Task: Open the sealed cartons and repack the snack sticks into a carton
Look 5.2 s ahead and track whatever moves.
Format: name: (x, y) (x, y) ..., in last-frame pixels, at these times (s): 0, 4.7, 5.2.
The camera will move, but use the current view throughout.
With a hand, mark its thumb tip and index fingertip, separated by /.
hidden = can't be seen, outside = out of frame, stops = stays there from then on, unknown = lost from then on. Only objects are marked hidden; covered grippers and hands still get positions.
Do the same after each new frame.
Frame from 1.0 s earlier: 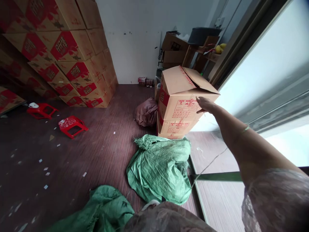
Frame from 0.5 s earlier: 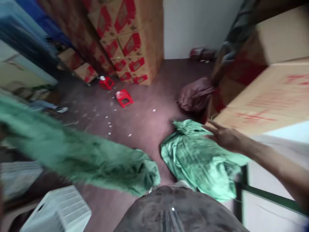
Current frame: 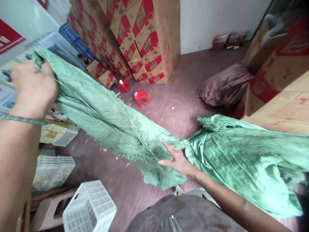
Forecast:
green woven sack: (113, 122) (142, 147) (151, 134)
right hand: (161, 160)/(163, 143) (151, 94)/(149, 95) (136, 100)/(134, 99)

